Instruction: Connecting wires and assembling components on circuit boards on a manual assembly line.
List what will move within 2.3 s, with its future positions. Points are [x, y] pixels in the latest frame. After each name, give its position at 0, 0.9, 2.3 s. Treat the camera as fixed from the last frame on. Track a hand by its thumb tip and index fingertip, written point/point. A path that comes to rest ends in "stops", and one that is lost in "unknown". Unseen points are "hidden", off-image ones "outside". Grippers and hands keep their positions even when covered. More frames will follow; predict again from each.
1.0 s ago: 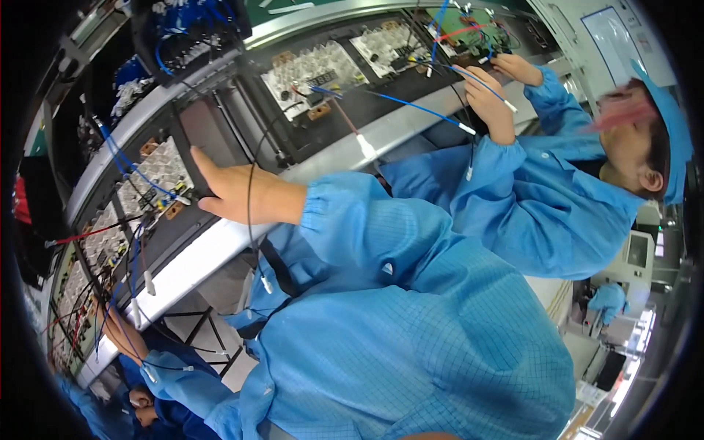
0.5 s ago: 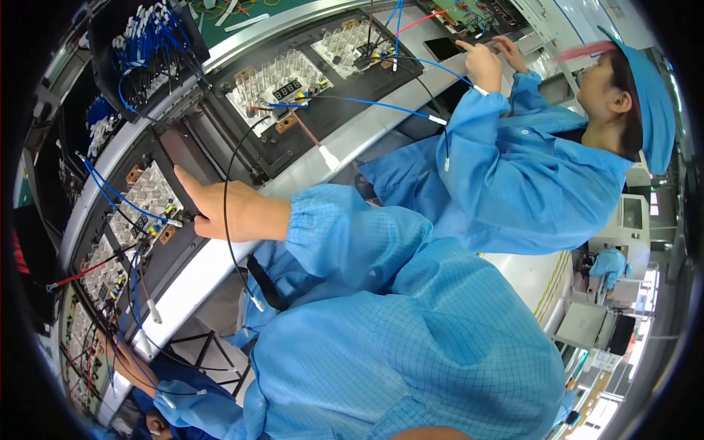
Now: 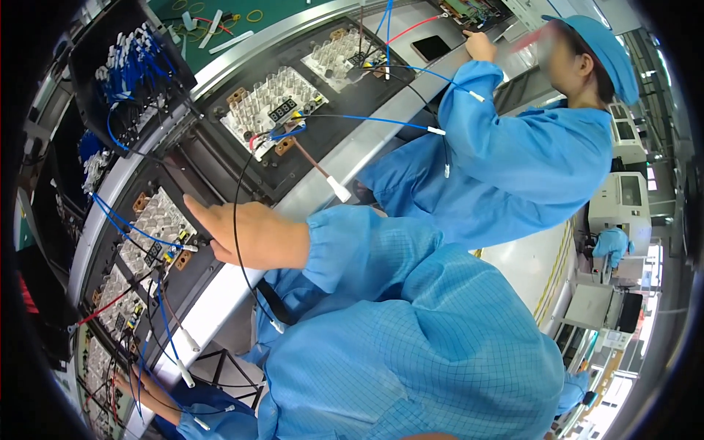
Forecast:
black carrier tray with two wired circuit boards: [136, 265] [141, 273] [160, 273]
left hand: [134, 368]/[120, 363] [126, 368]/[112, 360] [141, 346]/[124, 331]
right hand: [219, 250]/[193, 198] [240, 299]/[228, 291] [272, 272]/[252, 269]

